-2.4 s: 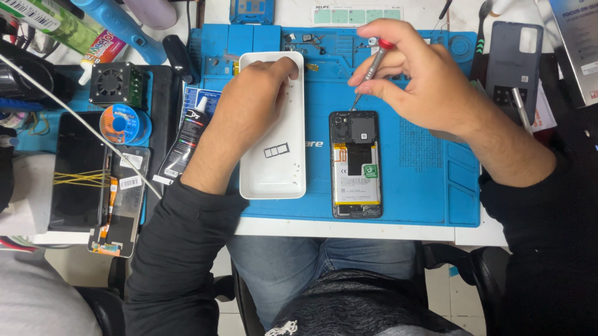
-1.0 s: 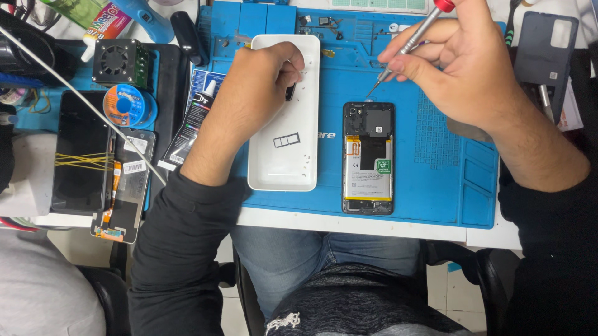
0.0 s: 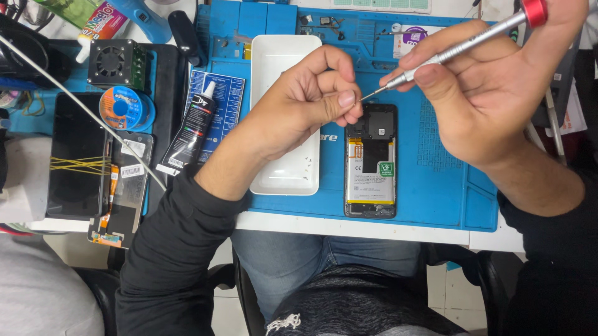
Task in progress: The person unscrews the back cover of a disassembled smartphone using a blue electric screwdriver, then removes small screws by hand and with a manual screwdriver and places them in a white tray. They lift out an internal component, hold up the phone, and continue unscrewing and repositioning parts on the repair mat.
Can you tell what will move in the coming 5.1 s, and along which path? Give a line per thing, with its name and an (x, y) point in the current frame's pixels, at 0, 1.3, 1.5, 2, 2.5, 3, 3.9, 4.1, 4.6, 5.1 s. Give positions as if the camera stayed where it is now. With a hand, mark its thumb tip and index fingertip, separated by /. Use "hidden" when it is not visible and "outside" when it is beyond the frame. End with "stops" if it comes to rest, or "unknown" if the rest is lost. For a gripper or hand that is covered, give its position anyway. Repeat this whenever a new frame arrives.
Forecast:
silver precision screwdriver with red cap: (450, 53) (420, 58) (424, 64) (440, 66) (451, 61) (450, 59) (453, 61) (444, 70) (408, 74) (381, 84)
left hand: (351, 97)/(349, 85) (346, 90)/(340, 75) (347, 87)/(345, 85) (352, 99)/(348, 79) (348, 102)/(348, 74) (354, 117)/(348, 86) (353, 109)/(346, 77) (355, 107)/(344, 80) (342, 87)/(338, 70) (320, 57)/(310, 68)
right hand: (426, 66)/outside (416, 68)/(472, 9) (421, 73)/(456, 31) (425, 71)/(424, 63) (418, 65)/outside (419, 64)/outside (419, 73)/outside (410, 79)/(504, 2) (388, 77)/(440, 27) (372, 93)/(391, 54)

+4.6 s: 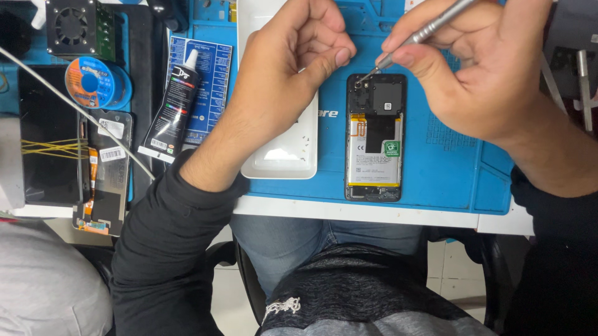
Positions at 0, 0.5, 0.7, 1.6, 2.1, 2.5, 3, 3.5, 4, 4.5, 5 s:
silver precision screwdriver with red cap: (425, 33) (389, 47) (379, 53) (371, 58) (370, 64) (407, 32) (413, 35) (414, 35) (409, 42) (407, 43) (421, 34)
left hand: (344, 52)/(339, 30) (317, 14)/(307, 28) (314, 12)/(309, 22) (296, 11)/(291, 17) (336, 61)/(334, 31) (351, 75)/(347, 36) (358, 77)/(353, 40) (370, 73)/(368, 31) (377, 69)/(374, 51) (376, 70)/(376, 43) (375, 64)/(376, 55)
right hand: (400, 38)/outside (378, 59)/(403, 9) (366, 67)/(380, 16) (366, 70)/(363, 44) (362, 78)/(371, 43) (401, 65)/(407, 55) (406, 65)/(411, 59) (416, 59)/(420, 56) (424, 55)/(428, 55) (421, 51)/(424, 55) (448, 25)/(445, 37)

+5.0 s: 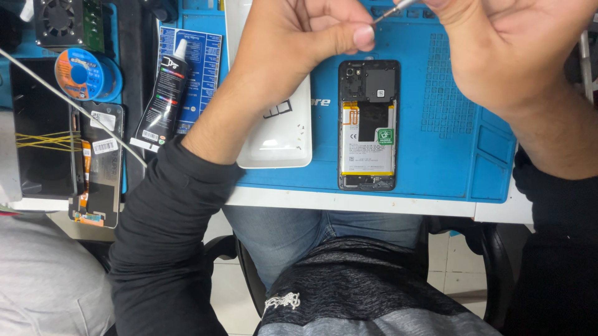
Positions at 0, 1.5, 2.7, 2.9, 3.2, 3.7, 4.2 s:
silver precision screwdriver with red cap: (407, 4) (399, 19) (474, 27) (479, 25) (462, 32) (400, 40) (384, 43)
right hand: outside/(433, 6) (410, 17)/(409, 25) (478, 34)/outside (480, 27)/outside (459, 25)/outside (392, 46)/(401, 47) (372, 59)/(387, 40)

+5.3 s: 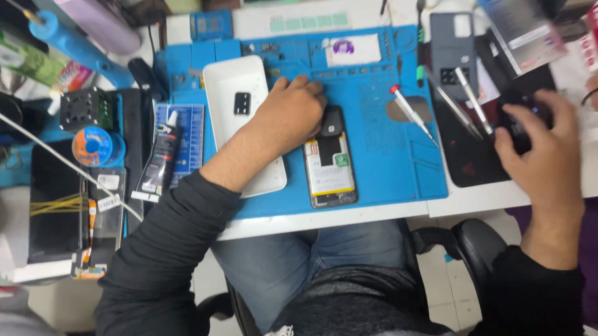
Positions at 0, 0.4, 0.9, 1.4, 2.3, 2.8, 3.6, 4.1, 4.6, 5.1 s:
silver precision screwdriver with red cap: (413, 115) (413, 115) (413, 115) (413, 115) (413, 115) (413, 115) (374, 57) (368, 62) (356, 65) (359, 61)
black computer mouse: (523, 121) (532, 113) (537, 120) (538, 112) (532, 107) (525, 112) hidden hidden hidden hidden
left hand: (315, 117)/(315, 107) (314, 120)/(312, 113) (313, 122)/(310, 113) (317, 116)/(317, 111) (317, 115)/(316, 109) (313, 108)/(314, 95) (323, 105)/(325, 83) (324, 102)/(323, 81) (325, 94)/(320, 73) (327, 93)/(314, 73)
right hand: (500, 130)/(510, 110) (505, 121)/(529, 95) (510, 122)/(528, 106) (511, 121)/(532, 101) (516, 124)/(529, 113) (507, 121)/(519, 102) (355, 70)/(386, 17) (354, 77)/(411, 4) (352, 71)/(382, 42) (351, 73)/(385, 39)

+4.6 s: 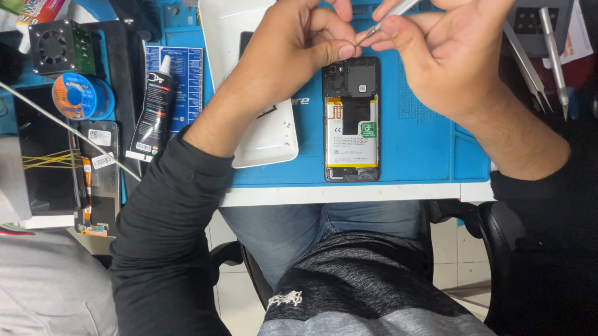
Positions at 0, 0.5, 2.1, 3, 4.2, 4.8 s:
silver precision screwdriver with red cap: (402, 7) (407, 3) (372, 26) (369, 54) hidden (376, 94)
left hand: (352, 47)/(349, 16) (355, 45)/(341, 15) (258, 53)/(262, 41) (314, 131)/(315, 116) (333, 160)/(340, 151) (299, 138)/(300, 129)
right hand: (393, 15)/outside (392, 19)/outside (365, 34)/(381, 15) (373, 27)/outside outside (321, 154)/(371, 83)

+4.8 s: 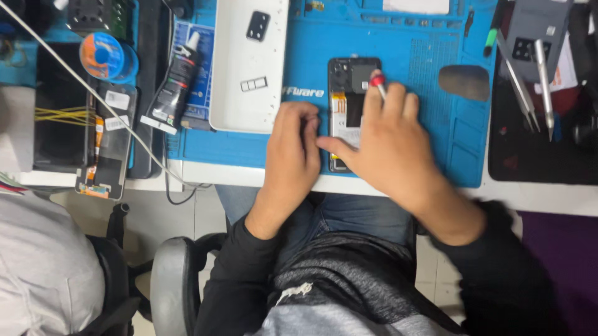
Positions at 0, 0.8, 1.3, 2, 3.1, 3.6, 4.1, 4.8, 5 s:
silver precision screwdriver with red cap: (382, 92) (368, 102) (382, 89) hidden (402, 52) (382, 106) (405, 103) (391, 105) (374, 100)
opened smartphone with exposed battery: (354, 115) (367, 134) (364, 127) (436, 77) (405, 83) (365, 127) stops
left hand: (308, 122)/(311, 112) (303, 139)/(300, 133) (308, 146)/(304, 141) (297, 147)/(292, 144) (311, 152)/(324, 134) (308, 143)/(306, 131) (332, 144)/(323, 120) (336, 131)/(324, 116) (326, 129)/(325, 107)
right hand: (325, 143)/(379, 82) (379, 167)/(346, 98) (380, 163)/(368, 87) (468, 57)/(396, 66) (417, 111)/(378, 72) (376, 160)/(373, 104) (394, 109)/(436, 59) (372, 104)/(413, 72) (357, 104)/(385, 74)

